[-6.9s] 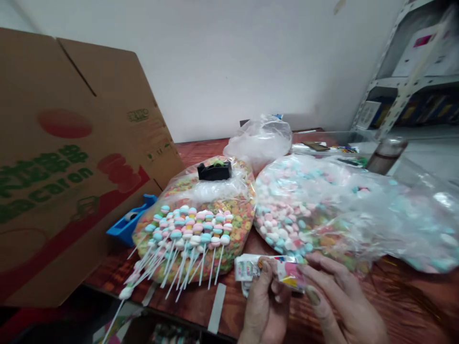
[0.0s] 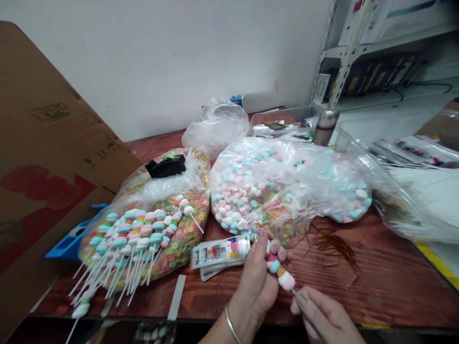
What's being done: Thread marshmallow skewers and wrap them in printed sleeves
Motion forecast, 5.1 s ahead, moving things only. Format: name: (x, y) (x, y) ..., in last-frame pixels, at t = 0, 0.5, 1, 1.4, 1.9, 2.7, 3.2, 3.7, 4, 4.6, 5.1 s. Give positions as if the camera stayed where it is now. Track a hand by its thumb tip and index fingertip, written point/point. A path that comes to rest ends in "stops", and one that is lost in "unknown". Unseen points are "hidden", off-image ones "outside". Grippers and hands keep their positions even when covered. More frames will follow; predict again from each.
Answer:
pink-ended marshmallow skewer: (275, 267) (277, 263) (272, 256) (270, 253) (268, 251) (269, 247) (269, 250) (268, 231) (266, 238) (273, 230) (280, 234)
clear printed sleeve: (257, 239) (255, 238) (254, 231) (252, 227) (248, 224) (255, 229) (262, 235) (268, 232) (268, 240) (276, 235) (281, 237)
left hand: (263, 230)/(271, 237) (259, 224)/(268, 233) (255, 224)/(262, 225) (252, 226)/(264, 235) (251, 224)/(261, 230) (255, 220)/(256, 220) (257, 221)/(269, 228) (273, 235)/(284, 241) (270, 232)/(277, 232) (285, 251)/(295, 248) (295, 262)/(299, 258)

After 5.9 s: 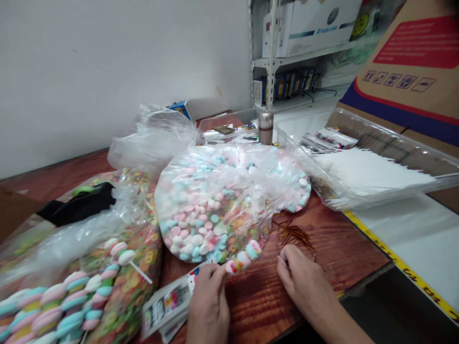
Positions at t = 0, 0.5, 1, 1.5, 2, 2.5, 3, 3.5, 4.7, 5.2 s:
pink-ended marshmallow skewer: (244, 258) (268, 254) (259, 244) (260, 243) (255, 241) (257, 268) outside hidden hidden hidden
clear printed sleeve: (241, 260) (266, 256) (258, 247) (259, 246) (254, 245) (259, 278) outside hidden hidden hidden
gold twist tie: hidden hidden (253, 267) (252, 267) (253, 264) (263, 296) hidden hidden hidden hidden
stack of printed sleeves: (169, 305) (169, 305) (169, 305) (169, 305) (169, 305) (169, 305) (169, 305) (177, 316) (182, 313) (178, 314)
clear printed sleeve: hidden hidden hidden hidden hidden hidden (174, 313) (176, 309) (180, 306) (176, 308)
left hand: (225, 277)/(234, 265) (250, 282)/(254, 265) (251, 265)/(252, 267) (249, 273)/(256, 261) (253, 267)/(262, 263) (242, 287)/(264, 281) outside outside (191, 332)/(192, 315) (191, 326)/(185, 302)
right hand: (284, 257)/(285, 268) (259, 277)/(258, 289) (260, 271)/(262, 285) (260, 273)/(260, 287) (261, 271)/(255, 277) (261, 296)/(272, 311) (215, 334)/outside (200, 286)/(201, 284) (227, 287)/(210, 288) (201, 289)/(197, 291)

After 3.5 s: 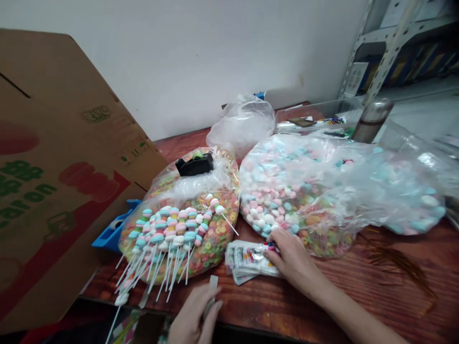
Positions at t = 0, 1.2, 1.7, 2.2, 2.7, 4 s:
stack of printed sleeves: (252, 261) (256, 260) (253, 259) (257, 260) (261, 262) (269, 268)
clear printed sleeve: (252, 255) (256, 255) (253, 255) (257, 257) (261, 260) (335, 244)
left hand: (225, 294)/(227, 277) (258, 278)/(262, 267) (258, 275)/(257, 255) (250, 257)/(254, 244) (269, 270)/(261, 247) (257, 278)/(267, 253)
right hand: (269, 250)/(269, 248) (295, 262)/(278, 256) (269, 252)/(265, 252) (265, 250)/(261, 252) (272, 245)/(269, 254) (371, 247)/(365, 246)

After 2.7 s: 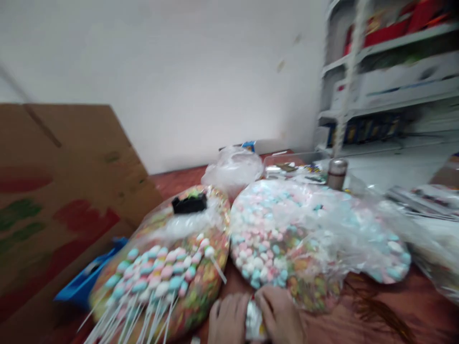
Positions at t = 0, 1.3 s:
stack of printed sleeves: (253, 319) (261, 329)
clear printed sleeve: (253, 315) (325, 295)
left hand: (263, 332)/(254, 299) outside/(261, 307)
right hand: (265, 297)/(262, 309) (359, 299)/(358, 299)

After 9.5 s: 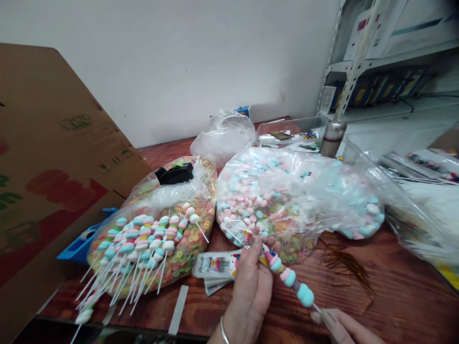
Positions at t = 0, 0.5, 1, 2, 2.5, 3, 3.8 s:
clear printed sleeve: (245, 237) (244, 239) (258, 242) (264, 224) (259, 230) (265, 233) (262, 233)
blue-ended marshmallow skewer: (287, 276) (280, 271) (281, 268) (285, 250) (274, 248) stops
left hand: (261, 237)/(258, 233) (261, 238)/(260, 239) (274, 243)/(281, 251) (255, 222)/(262, 219) (264, 222)/(264, 225) (278, 233)/(278, 239) (265, 221)/(264, 224)

